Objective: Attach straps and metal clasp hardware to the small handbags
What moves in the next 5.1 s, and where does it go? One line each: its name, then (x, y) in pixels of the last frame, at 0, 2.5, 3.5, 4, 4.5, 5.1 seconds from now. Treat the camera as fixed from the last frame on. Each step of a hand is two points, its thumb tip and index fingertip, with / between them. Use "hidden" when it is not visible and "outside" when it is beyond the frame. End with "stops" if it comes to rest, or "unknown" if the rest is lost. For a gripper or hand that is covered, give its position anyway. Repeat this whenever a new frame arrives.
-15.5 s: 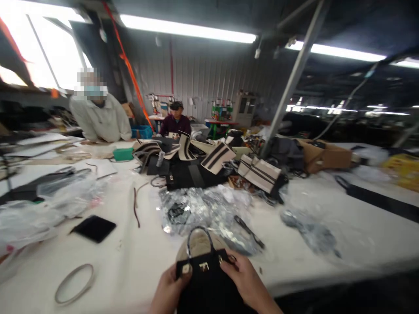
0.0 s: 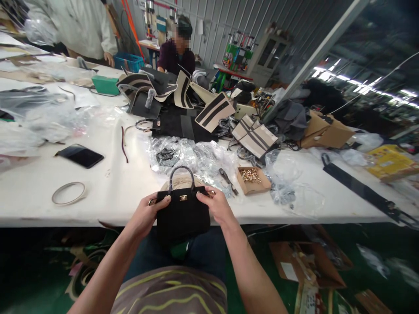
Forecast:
small black handbag panel with handle and gold clasp: (183, 213) (177, 202) (179, 202) (185, 221) (188, 231) (176, 236)
right hand: (196, 194)/(196, 191) (193, 187)/(196, 175) (155, 218)/(170, 192) unknown

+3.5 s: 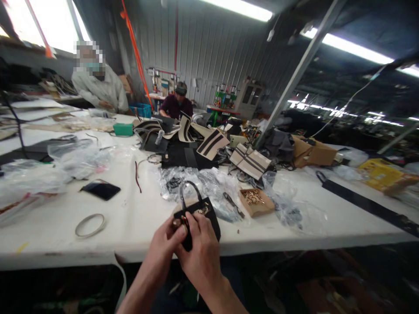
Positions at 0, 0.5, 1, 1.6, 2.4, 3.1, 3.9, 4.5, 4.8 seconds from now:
small black handbag panel with handle and gold clasp: (198, 223) (212, 221) (211, 240) (197, 257) (198, 242) (199, 237) (198, 241) stops
left hand: (188, 228)/(189, 219) (191, 215)/(198, 204) (188, 251)/(193, 232) (178, 244)/(178, 242) (185, 220)/(182, 218) (185, 216)/(184, 213) (185, 217)/(183, 213) (181, 220)/(182, 215) (181, 220)/(181, 215)

